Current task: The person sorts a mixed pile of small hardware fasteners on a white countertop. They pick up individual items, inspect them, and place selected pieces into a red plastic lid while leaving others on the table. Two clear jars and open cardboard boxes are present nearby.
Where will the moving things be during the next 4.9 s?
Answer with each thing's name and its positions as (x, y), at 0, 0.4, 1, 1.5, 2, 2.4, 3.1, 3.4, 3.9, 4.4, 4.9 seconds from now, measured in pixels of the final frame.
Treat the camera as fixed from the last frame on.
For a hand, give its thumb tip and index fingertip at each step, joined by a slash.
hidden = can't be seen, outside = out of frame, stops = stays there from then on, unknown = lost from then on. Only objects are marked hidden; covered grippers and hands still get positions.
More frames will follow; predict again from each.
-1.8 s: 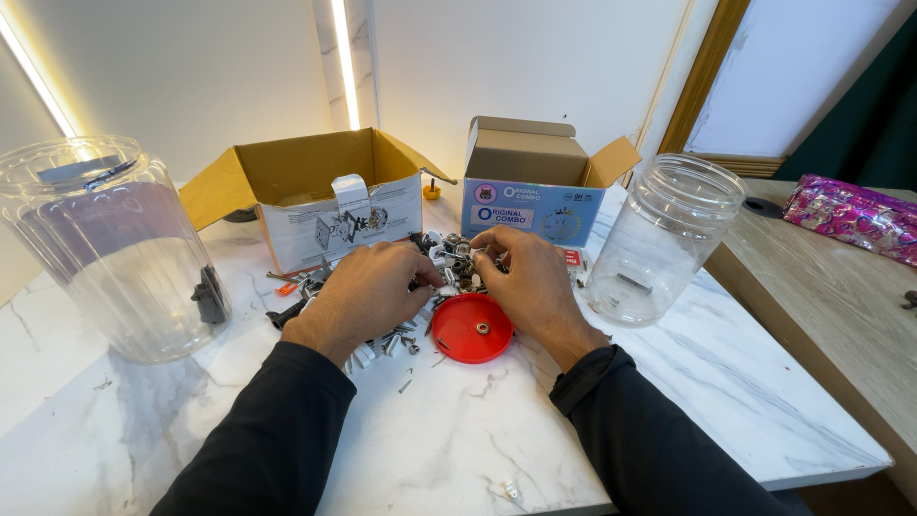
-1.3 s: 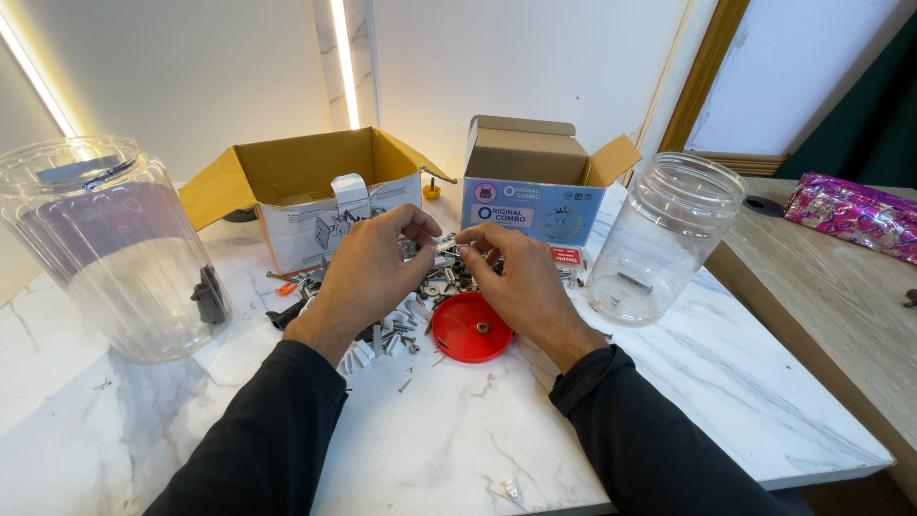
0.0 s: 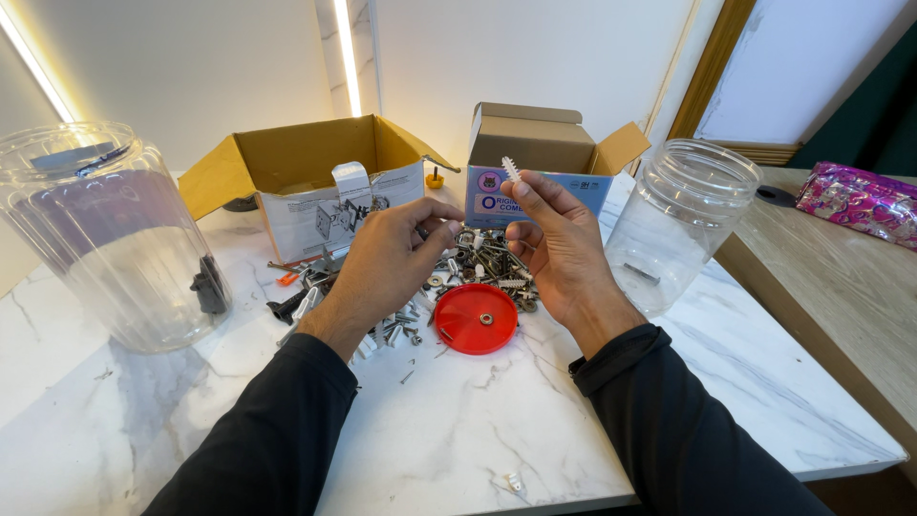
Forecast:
ribbed white wall plug: (510, 169) (471, 208) (319, 142) hidden hidden hidden hidden hidden hidden hidden hidden
left hand: (453, 229)/(458, 220) (451, 227)/(443, 178) (316, 160)/(314, 131) (355, 188)/(325, 187) (449, 281)/(446, 267) (429, 288)/(437, 277) (439, 281)/(441, 285) (442, 283)/(443, 283) (441, 283)/(441, 278) (440, 285)/(436, 283) (439, 291)/(428, 286)
right hand: (523, 188)/(521, 179) (483, 220)/(483, 210) (462, 250)/(460, 231) (454, 274)/(455, 268) (456, 287)/(456, 271) (453, 292)/(455, 281) (451, 304)/(461, 296) (451, 303)/(459, 289) (449, 304)/(459, 292) (458, 290)/(468, 285) (454, 287)/(467, 284)

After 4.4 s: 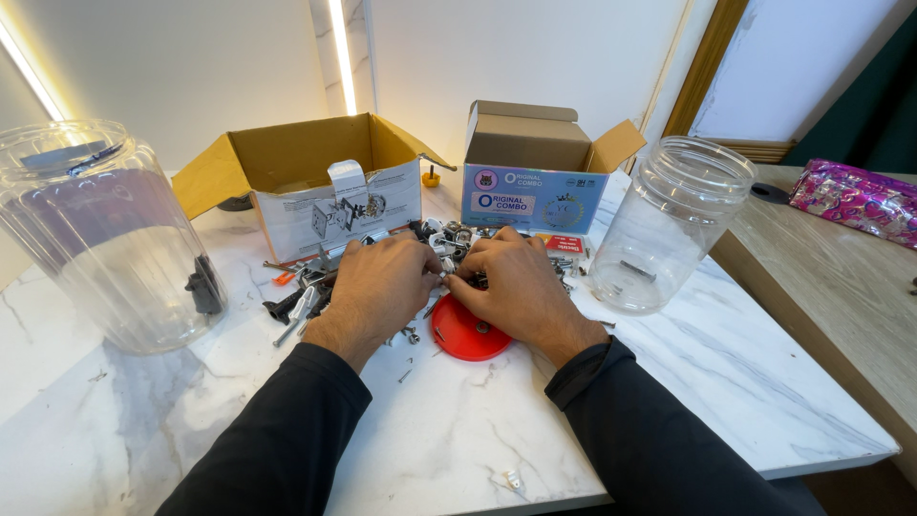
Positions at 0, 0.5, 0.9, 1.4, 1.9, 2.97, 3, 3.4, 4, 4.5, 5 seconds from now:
flat metal washer: hidden hidden hidden (451, 249) hidden (468, 319) stops
left hand: (435, 282)/(431, 281) (434, 288)/(423, 283) (435, 280)/(425, 275) (446, 249)/(448, 241) (488, 354)/(474, 272) (473, 375)/(466, 288) (474, 372)/(465, 288) (427, 265)/(433, 256) (434, 278)/(437, 272) (414, 260)/(426, 248) (439, 256)/(441, 239)
right hand: (453, 286)/(463, 281) (449, 283)/(462, 281) (449, 285)/(460, 279) (450, 253)/(451, 234) (491, 246)/(484, 245) (468, 303)/(475, 297) (467, 297)/(476, 292) (494, 269)/(494, 262) (484, 276)/(483, 267) (508, 288)/(496, 280) (490, 276)/(486, 266)

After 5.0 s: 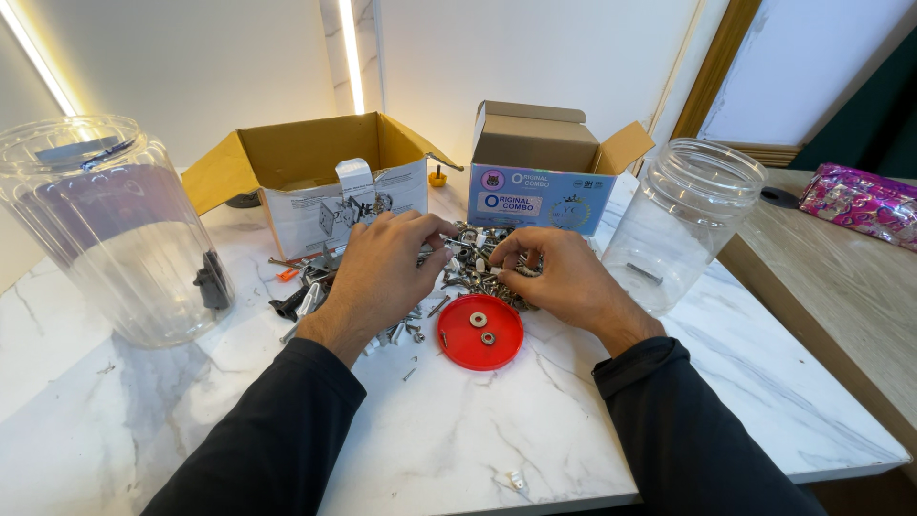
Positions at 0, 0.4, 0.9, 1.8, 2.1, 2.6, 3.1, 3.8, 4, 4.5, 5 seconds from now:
small white wall plug: (494, 269) (496, 244) (480, 240) (332, 134) (327, 136) hidden hidden hidden hidden hidden hidden
left hand: (448, 254)/(450, 238) (469, 259)/(475, 227) (476, 254)/(474, 232) (334, 165)/(338, 146) (337, 174)/(334, 143) (370, 196)/(340, 172) (367, 200)/(332, 175) (396, 189)/(347, 140) (455, 239)/(453, 220) (463, 272)/(461, 263) (462, 279)/(464, 271)
right hand: (499, 275)/(495, 265) (500, 250)/(503, 236) (486, 253)/(486, 239) (477, 276)/(469, 269) (478, 274)/(469, 272) (482, 275)/(468, 271) (480, 278)/(470, 272) (481, 273)/(471, 271) (482, 274)/(472, 270) (487, 280)/(476, 271) (487, 276)/(479, 271)

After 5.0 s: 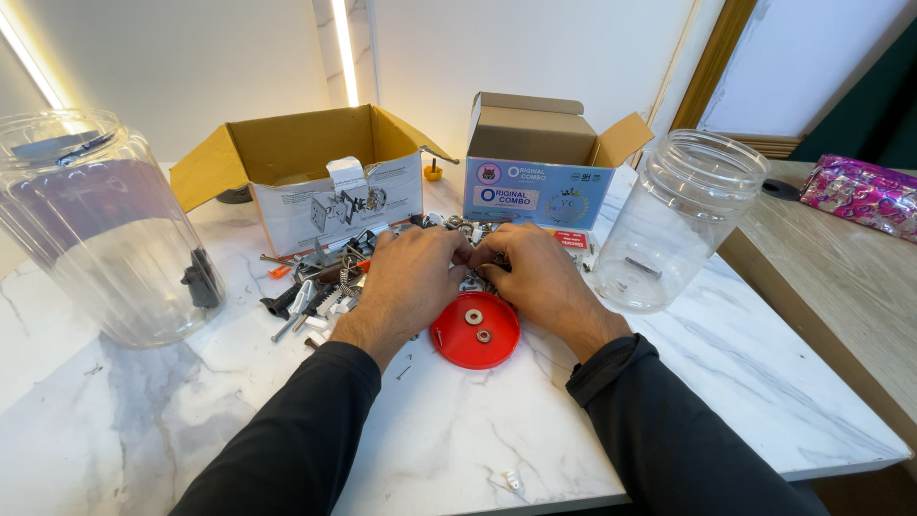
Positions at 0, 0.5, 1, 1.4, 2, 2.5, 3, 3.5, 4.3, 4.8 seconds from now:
smooth clear plastic jar: (676, 221) (676, 221) (676, 221) (676, 221) (676, 221) (676, 221) (676, 221) (656, 212) (648, 213) (648, 213)
left hand: (458, 274)/(461, 267) (465, 264)/(462, 261) (470, 234)/(467, 227) (472, 223)/(469, 224) (471, 215)/(464, 201) (483, 246)/(473, 250) (489, 253)/(474, 264) (493, 260)/(480, 269) (427, 246)/(437, 244) (392, 240)/(408, 237)
right hand: (484, 271)/(476, 267) (498, 249)/(494, 245) (482, 228)/(476, 218) (485, 214)/(484, 216) (489, 221)/(495, 195) (617, 163)/(622, 152) (678, 149)/(694, 151) (627, 172)/(678, 142) (456, 252)/(463, 228) (455, 268)/(449, 255)

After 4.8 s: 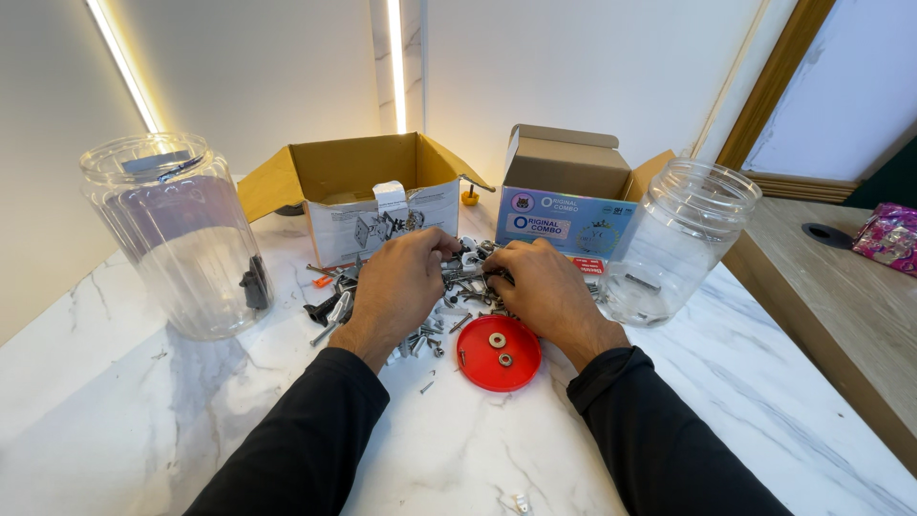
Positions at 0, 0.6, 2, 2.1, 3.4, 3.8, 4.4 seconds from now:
white plastic clip: hidden hidden (467, 234) (460, 233) (354, 168) hidden hidden
left hand: (436, 254)/(450, 252) (452, 279)/(458, 267) (453, 234)/(451, 223) (446, 230)/(443, 225) (388, 227)/(357, 185) (393, 223)/(369, 195) (446, 282)/(445, 267)
right hand: (491, 284)/(486, 272) (478, 282)/(477, 259) (473, 249)/(477, 234) (469, 250)/(471, 235) (467, 273)/(464, 258) (465, 280)/(464, 266) (490, 286)/(491, 266)

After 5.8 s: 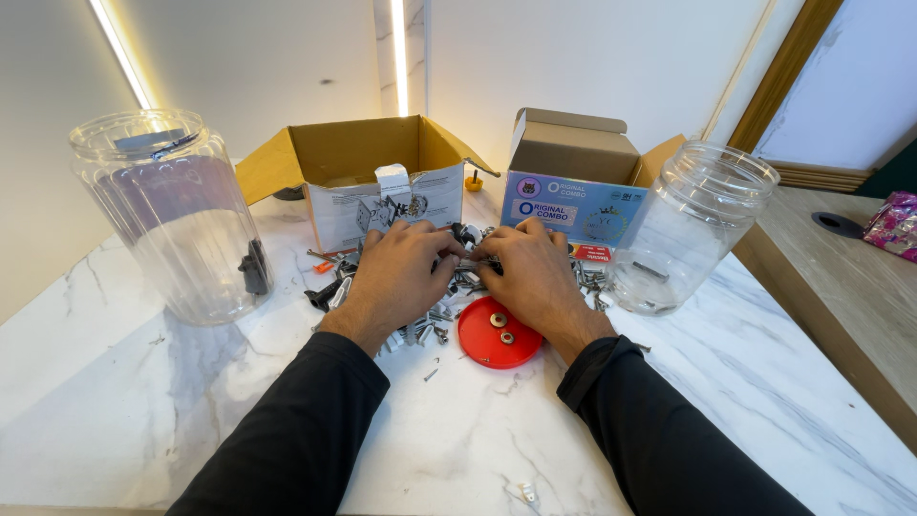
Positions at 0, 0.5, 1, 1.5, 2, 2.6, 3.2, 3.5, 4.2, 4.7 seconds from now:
small white plastic piece: hidden (467, 243) (469, 222) (533, 181) hidden hidden hidden hidden hidden hidden
short white wall plug: hidden hidden hidden hidden (466, 228) (462, 215) (537, 175) (590, 145) hidden hidden
left hand: (451, 263)/(455, 260) (455, 262)/(456, 241) (462, 229)/(462, 217) (453, 231)/(451, 224) (449, 232)/(454, 224) (459, 219)/(459, 209) (464, 235)/(461, 212) (492, 278)/(475, 249) (503, 332)/(482, 275) (505, 332)/(480, 278)
right hand: (479, 275)/(477, 260) (479, 250)/(474, 240) (475, 233)/(472, 225) (537, 194)/(542, 191) (523, 191)/(548, 156) (468, 229)/(466, 220) (541, 185)/(543, 170) (563, 191)/(598, 146) (544, 214)/(557, 175) (550, 197)/(550, 188)

